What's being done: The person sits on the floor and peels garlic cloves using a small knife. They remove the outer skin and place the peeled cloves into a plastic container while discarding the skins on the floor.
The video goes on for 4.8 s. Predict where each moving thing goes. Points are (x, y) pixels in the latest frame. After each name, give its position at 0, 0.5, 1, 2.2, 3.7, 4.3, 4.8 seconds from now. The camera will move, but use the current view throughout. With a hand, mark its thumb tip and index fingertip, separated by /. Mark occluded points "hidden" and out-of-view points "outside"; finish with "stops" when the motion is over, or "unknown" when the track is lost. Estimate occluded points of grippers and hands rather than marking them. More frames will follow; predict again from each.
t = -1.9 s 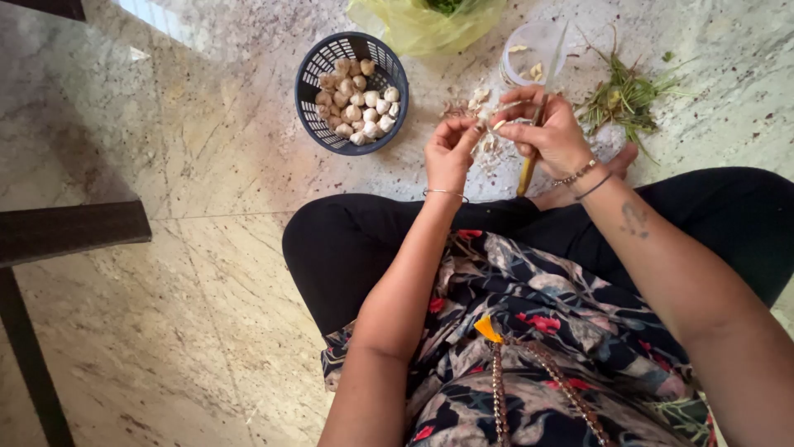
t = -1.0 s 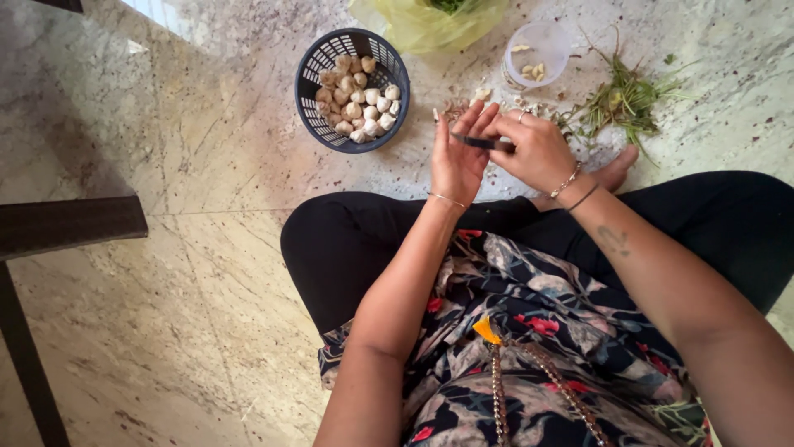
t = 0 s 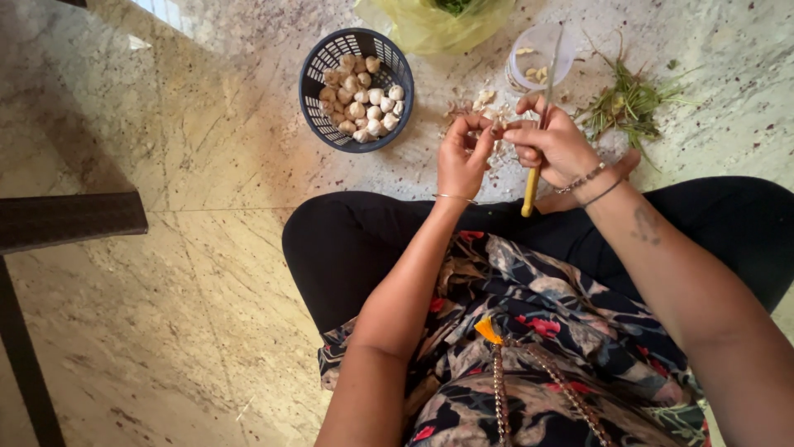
small knife with yellow handle: (543, 124) (530, 110) (486, 90) (540, 122) (513, 129) (509, 126) (541, 125)
garlic clove: hidden hidden hidden (501, 135) (497, 134) (497, 133) (492, 120)
left hand: (493, 130)/(490, 126) (471, 123)/(471, 119) (454, 126)/(439, 115) (495, 137)/(498, 132) (491, 133)/(492, 135) (494, 133)/(496, 133) (487, 127)/(490, 124)
right hand: (515, 134)/(524, 117) (511, 128)/(516, 120) (493, 93)/(484, 73) (509, 137)/(510, 130) (505, 141)/(492, 106) (507, 133)/(495, 105) (510, 134)/(520, 127)

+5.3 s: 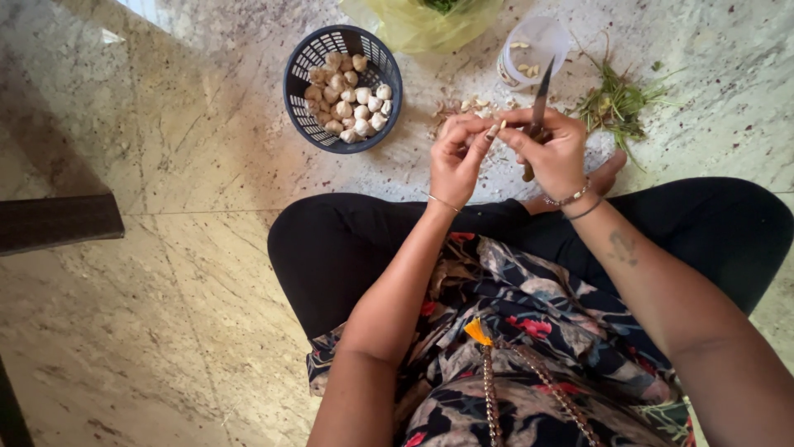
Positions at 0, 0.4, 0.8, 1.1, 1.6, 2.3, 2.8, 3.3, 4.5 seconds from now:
small knife with yellow handle: (537, 122) (539, 124) (527, 131) (518, 137) (536, 120) (527, 124) (526, 123) (540, 114) (547, 109)
garlic clove: (498, 127) (498, 126) (498, 128) (492, 129) (492, 128) (491, 130) (490, 128) (495, 122) (510, 107)
left hand: (490, 135)/(492, 125) (491, 133)/(490, 121) (492, 134)/(492, 126) (487, 139)/(489, 131) (486, 138)/(487, 131) (488, 134)/(489, 123) (484, 133)/(484, 126) (486, 132)/(487, 122) (463, 127)/(465, 124)
right hand: (503, 132)/(504, 117) (509, 129)/(507, 119) (512, 127)/(511, 113) (510, 131)/(504, 120) (505, 129)/(500, 121) (501, 132)/(504, 124) (500, 131)/(503, 121) (506, 125)/(509, 118) (520, 103)/(518, 103)

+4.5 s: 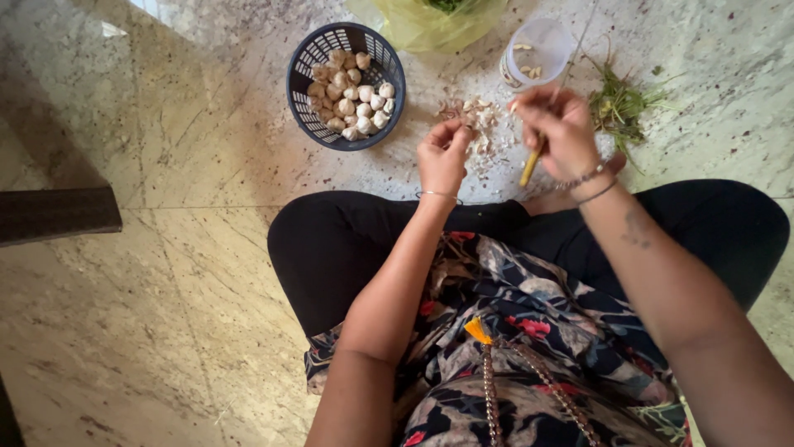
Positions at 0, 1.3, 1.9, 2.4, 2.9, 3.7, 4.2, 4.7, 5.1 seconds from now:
small knife with yellow handle: (551, 109) (491, 115) (529, 126) (565, 103) (571, 107) (512, 128) (514, 136) (487, 147) (531, 128)
left hand: (466, 127)/(468, 123) (459, 131)/(456, 123) (483, 135)/(485, 129) (471, 129)/(477, 118) (474, 129)/(477, 121) (482, 133)/(487, 126) (487, 139)/(493, 140) (482, 135)/(484, 129) (478, 129)/(480, 120)
right hand: (524, 103)/(523, 103) (472, 127)/(488, 130) (501, 129)/(498, 131) (548, 115)/(569, 119) (548, 132)/(574, 125) (495, 142)/(486, 101) (497, 150)/(489, 114) (491, 139)/(465, 124) (501, 140)/(515, 136)

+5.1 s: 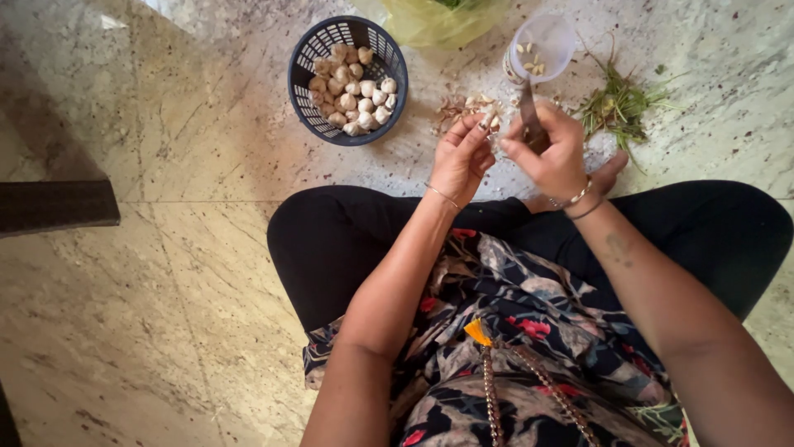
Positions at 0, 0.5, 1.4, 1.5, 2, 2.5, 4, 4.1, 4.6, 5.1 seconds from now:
small knife with yellow handle: (533, 129) (536, 127) (551, 115) (549, 116) (555, 115) (548, 120) (546, 119) (546, 119) (542, 125) (534, 132)
garlic clove: (486, 120) (503, 125) (495, 126) (497, 124) (497, 126) (495, 128) (498, 126) (498, 126) (503, 125) (508, 120)
left hand: (480, 129)/(482, 121) (480, 124)/(483, 115) (488, 131)/(490, 118) (489, 132)/(495, 120) (489, 133)/(494, 122) (487, 135)/(487, 126) (490, 133)/(493, 125) (489, 132)/(494, 124) (486, 132)/(488, 124) (494, 136)/(493, 125)
right hand: (504, 141)/(517, 137) (510, 129)/(513, 121) (506, 126)/(514, 122) (506, 128)/(513, 123) (509, 124)/(515, 117) (506, 127)/(507, 121) (505, 131)/(508, 123) (505, 133)/(508, 125) (509, 129)/(514, 121) (513, 124)/(514, 114)

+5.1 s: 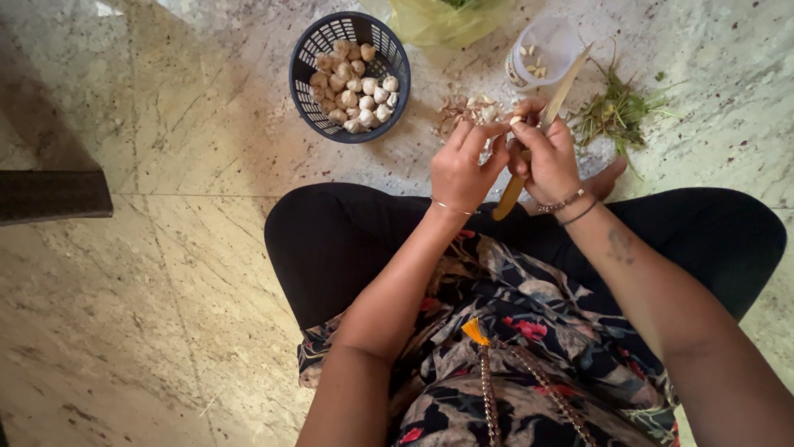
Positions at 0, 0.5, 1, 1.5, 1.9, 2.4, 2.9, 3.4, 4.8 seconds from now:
small knife with yellow handle: (540, 133) (546, 131) (544, 126) (549, 127) (550, 125) (545, 127) (539, 129) (537, 129) (519, 138)
garlic clove: (515, 120) (515, 118) (507, 121) (517, 116) (516, 116) (497, 125) (492, 122) (505, 116) hidden
left hand: (501, 136)/(501, 125) (500, 134)/(499, 116) (498, 131)/(495, 116) (493, 129)/(488, 122) (500, 135)/(496, 126) (489, 127)/(488, 126) (489, 125)/(488, 127) (480, 127)/(477, 132) (491, 127)/(489, 103)
right hand: (519, 124)/(520, 115) (521, 122)/(521, 112) (513, 127)/(515, 117) (520, 122)/(518, 105) (523, 118)/(527, 110) (509, 132)/(510, 124) (511, 129)/(504, 125) (514, 120)/(501, 107) (494, 143)/(501, 130)

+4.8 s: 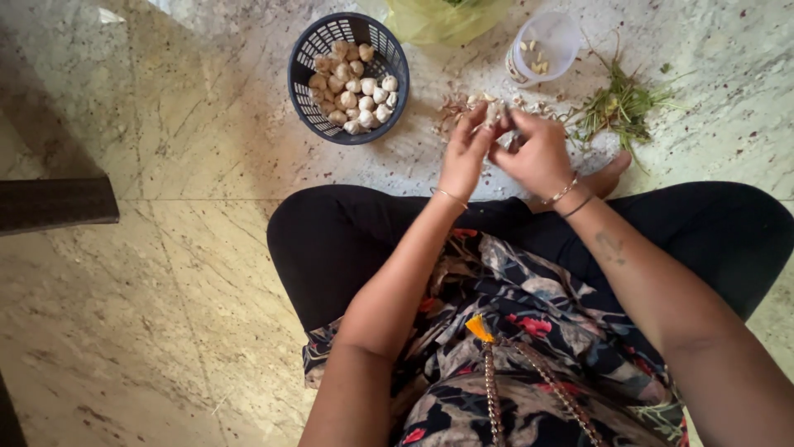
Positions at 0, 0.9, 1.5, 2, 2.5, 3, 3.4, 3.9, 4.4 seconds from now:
small knife with yellow handle: (516, 137) (516, 132) (510, 117) (509, 131) (508, 133) (506, 136) (510, 123) (525, 132) (544, 124)
garlic clove: (491, 119) (479, 117) (483, 121) (490, 131) (493, 134) (492, 137) (493, 129) (486, 117) (494, 116)
left hand: (488, 126)/(486, 102) (473, 123)/(476, 114) (478, 125)/(485, 118) (485, 129)/(485, 135) (488, 130)/(491, 132) (487, 129)/(490, 129) (487, 132)/(489, 130) (477, 124)/(479, 120) (481, 127)/(483, 122)
right hand: (491, 142)/(497, 129) (511, 143)/(498, 109) (508, 128)/(494, 90) (494, 144)/(479, 103) (494, 146)/(482, 106) (492, 147)/(478, 113) (498, 132)/(486, 98) (505, 136)/(514, 128) (502, 131)/(505, 114)

